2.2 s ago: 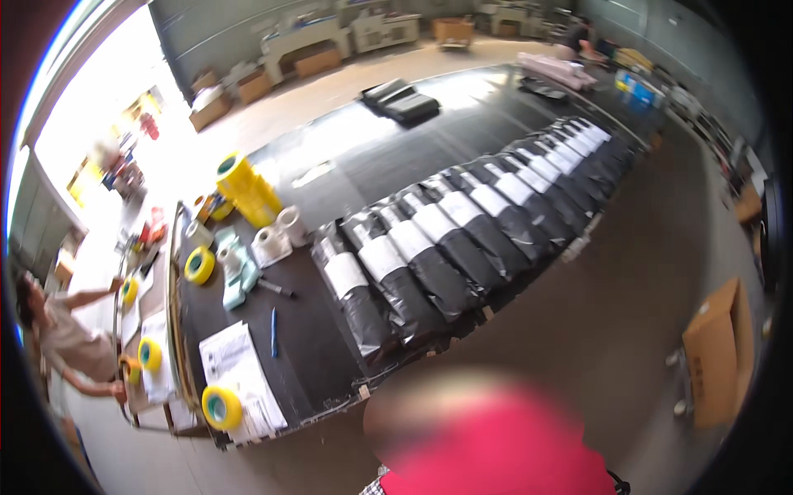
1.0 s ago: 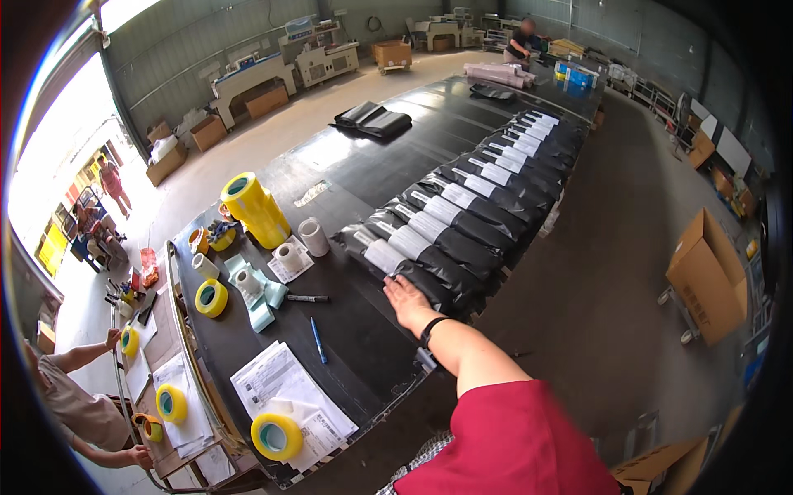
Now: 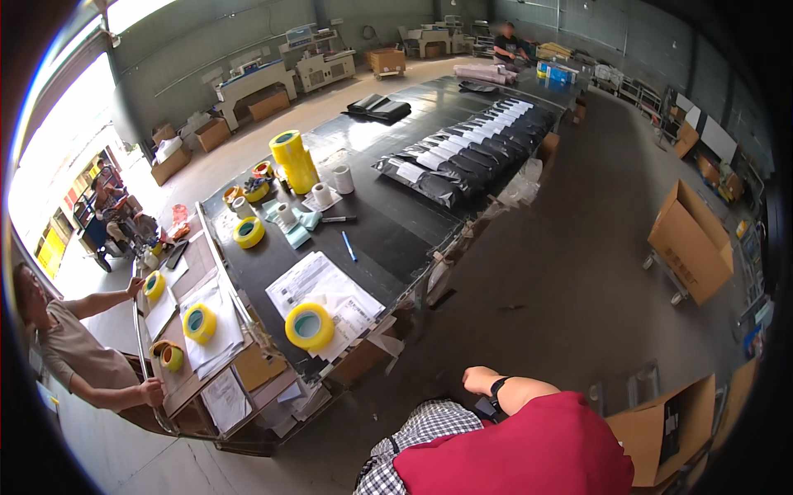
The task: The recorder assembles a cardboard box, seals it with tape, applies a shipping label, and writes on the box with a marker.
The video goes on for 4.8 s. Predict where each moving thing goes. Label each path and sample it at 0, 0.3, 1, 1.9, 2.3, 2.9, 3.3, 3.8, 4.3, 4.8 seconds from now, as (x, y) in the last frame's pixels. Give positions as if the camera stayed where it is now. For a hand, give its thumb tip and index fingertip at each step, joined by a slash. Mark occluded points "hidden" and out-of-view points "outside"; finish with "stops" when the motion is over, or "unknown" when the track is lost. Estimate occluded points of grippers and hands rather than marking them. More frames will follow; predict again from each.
large brown cardboard box: hidden hidden hidden (186, 402) (193, 398) (182, 389) (180, 404) outside hidden outside
left hand: (340, 461)/(343, 460) outside outside (229, 452)/(228, 452) (235, 444)/(234, 446) (213, 444)/(214, 443) (227, 484)/(224, 482) outside unknown
right hand: (470, 384)/(468, 386) (479, 382)/(482, 382) (381, 392)/(386, 396) (417, 477)/(423, 474) (413, 489)/(420, 486) outside outside (277, 483)/(272, 473) unknown

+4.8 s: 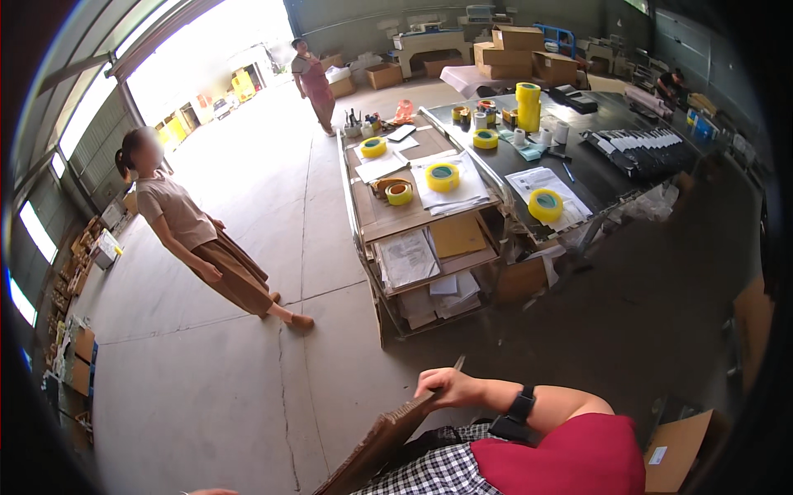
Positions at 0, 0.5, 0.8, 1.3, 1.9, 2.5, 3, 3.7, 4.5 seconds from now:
large brown cardboard box: (384, 445) (465, 377) (543, 325) (625, 330) (568, 381) (557, 362) (551, 369) (582, 368) (565, 368)
left hand: outside/(239, 494) (333, 429)/(312, 400) (409, 370)/(401, 347) (590, 358)/(585, 350) (541, 375)/(541, 376) (546, 370)/(555, 369) (513, 392)/(525, 395) (533, 335)/(543, 319) (547, 362)/(555, 345)
right hand: (423, 414)/(416, 403) (575, 358)/(579, 342) (686, 321)/(687, 300) (605, 348)/(604, 334) (596, 404)/(602, 398) (557, 391)/(555, 394) (586, 371)/(591, 372) (619, 435)/(635, 438) (573, 387)/(584, 386)

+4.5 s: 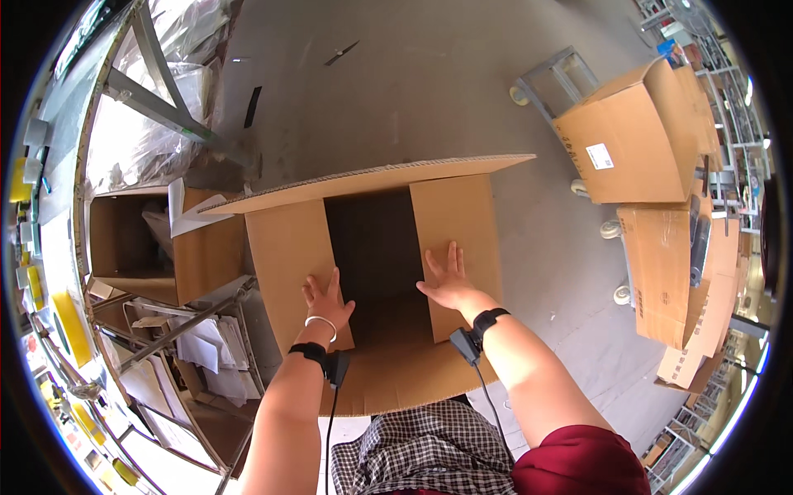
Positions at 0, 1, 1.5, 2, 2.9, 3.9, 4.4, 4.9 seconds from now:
large brown cardboard box: (378, 278) (379, 276) (355, 261) (358, 260) hidden (346, 275) (362, 289) (362, 275)
yellow tape dispenser with tape roll: (125, 471) (125, 471) (125, 471) (125, 471) (237, 486) (303, 227) (328, 223) (349, 308)
left hand: (351, 305)/(331, 271) (335, 396)/(340, 385) (321, 302)/(268, 306) (310, 321)/(269, 313) (234, 479)/(230, 467) (282, 281)/(252, 267) (317, 312)/(283, 296) (318, 308)/(285, 294)
right hand: (419, 288)/(429, 253) (384, 274)/(422, 244) (388, 201)/(389, 179) (404, 304)/(399, 264) unknown

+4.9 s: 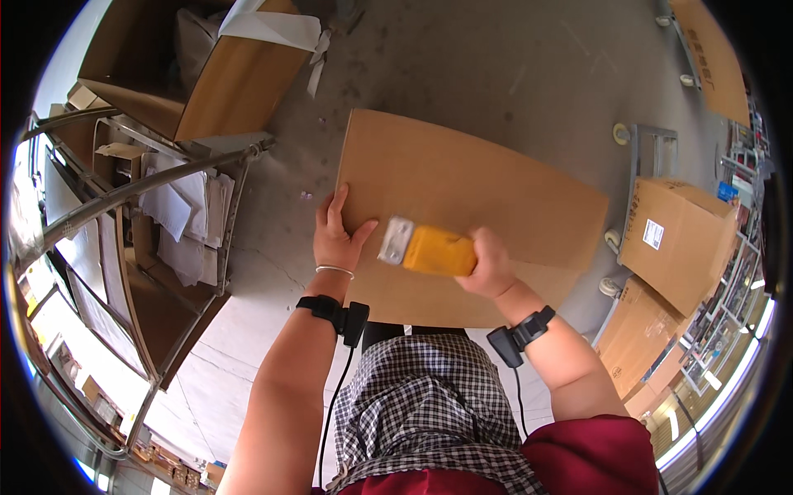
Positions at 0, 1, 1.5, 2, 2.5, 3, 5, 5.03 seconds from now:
large brown cardboard box: (465, 217) (448, 212) (448, 212) (478, 221) (488, 236) (499, 242) (436, 232) (437, 230)
yellow tape dispenser with tape roll: (431, 249) (436, 258) (431, 257) (438, 267) (571, 275) (612, 286) (575, 303) (576, 300)
left hand: (374, 224)/(342, 187) (286, 216)/(289, 221) (317, 210)/(296, 209) (381, 201)/(351, 167) (372, 199)/(350, 171) (529, 240)/(529, 208) (287, 267)/(283, 261) (295, 266)/(290, 257)
right hand: (457, 251)/(467, 232) (459, 284)/(445, 251) (457, 282)/(436, 246) (470, 288)/(452, 256) (580, 290)/(574, 271) (616, 298)/(612, 281) (586, 309)/(582, 290) (585, 309)/(582, 289)

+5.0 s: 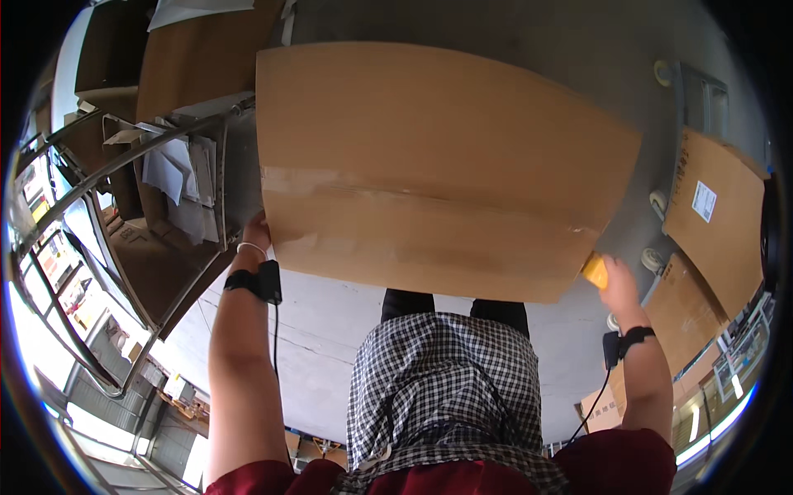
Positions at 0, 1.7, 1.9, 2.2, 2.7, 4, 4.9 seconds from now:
large brown cardboard box: (434, 176) (455, 161) (455, 161) (455, 161) (455, 161) (455, 161) (453, 175)
yellow tape dispenser with tape roll: (596, 271) (664, 203) (660, 230) (559, 364) (438, 395) (590, 308) (609, 244)
left hand: (271, 221)/(269, 212) (275, 97)/(269, 92) (376, 206)/(359, 182) (464, 358)/(495, 298) (380, 380)/(398, 365) (268, 234)/(268, 232) (264, 225)/(274, 227)
right hand: (607, 284)/(604, 257) (676, 215)/(681, 194) (659, 243)/(669, 221) (573, 373)/(594, 357) (464, 404)/(452, 405) (600, 323)/(598, 301) (601, 269)/(604, 255)

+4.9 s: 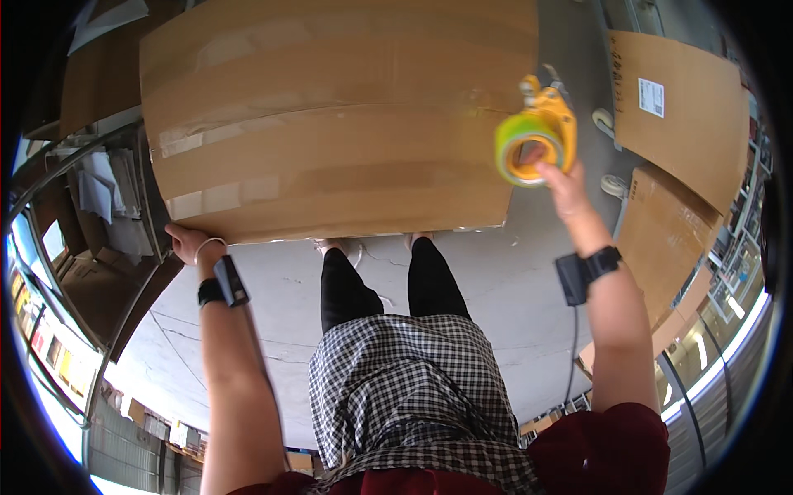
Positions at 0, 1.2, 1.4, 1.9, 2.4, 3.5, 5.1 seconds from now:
large brown cardboard box: (341, 118) (239, 143) (210, 172) (164, 244) (164, 244) (164, 244) (203, 225)
yellow tape dispenser with tape roll: (539, 134) (421, 220) (397, 282) (326, 342) (354, 116) (469, 180) (264, 195)
left hand: (165, 223)/(181, 227) (303, 275)/(320, 260) (235, 320)/(254, 307) (262, 350)/(272, 348) (215, 285)/(216, 277) (253, 326)/(257, 328) (310, 252)/(318, 242)
right hand: (539, 166)/(537, 150) (437, 252)/(437, 220) (409, 320)/(412, 275) (358, 350)/(330, 325) (388, 90)/(366, 87) (511, 171)/(490, 160) (287, 211)/(286, 197)

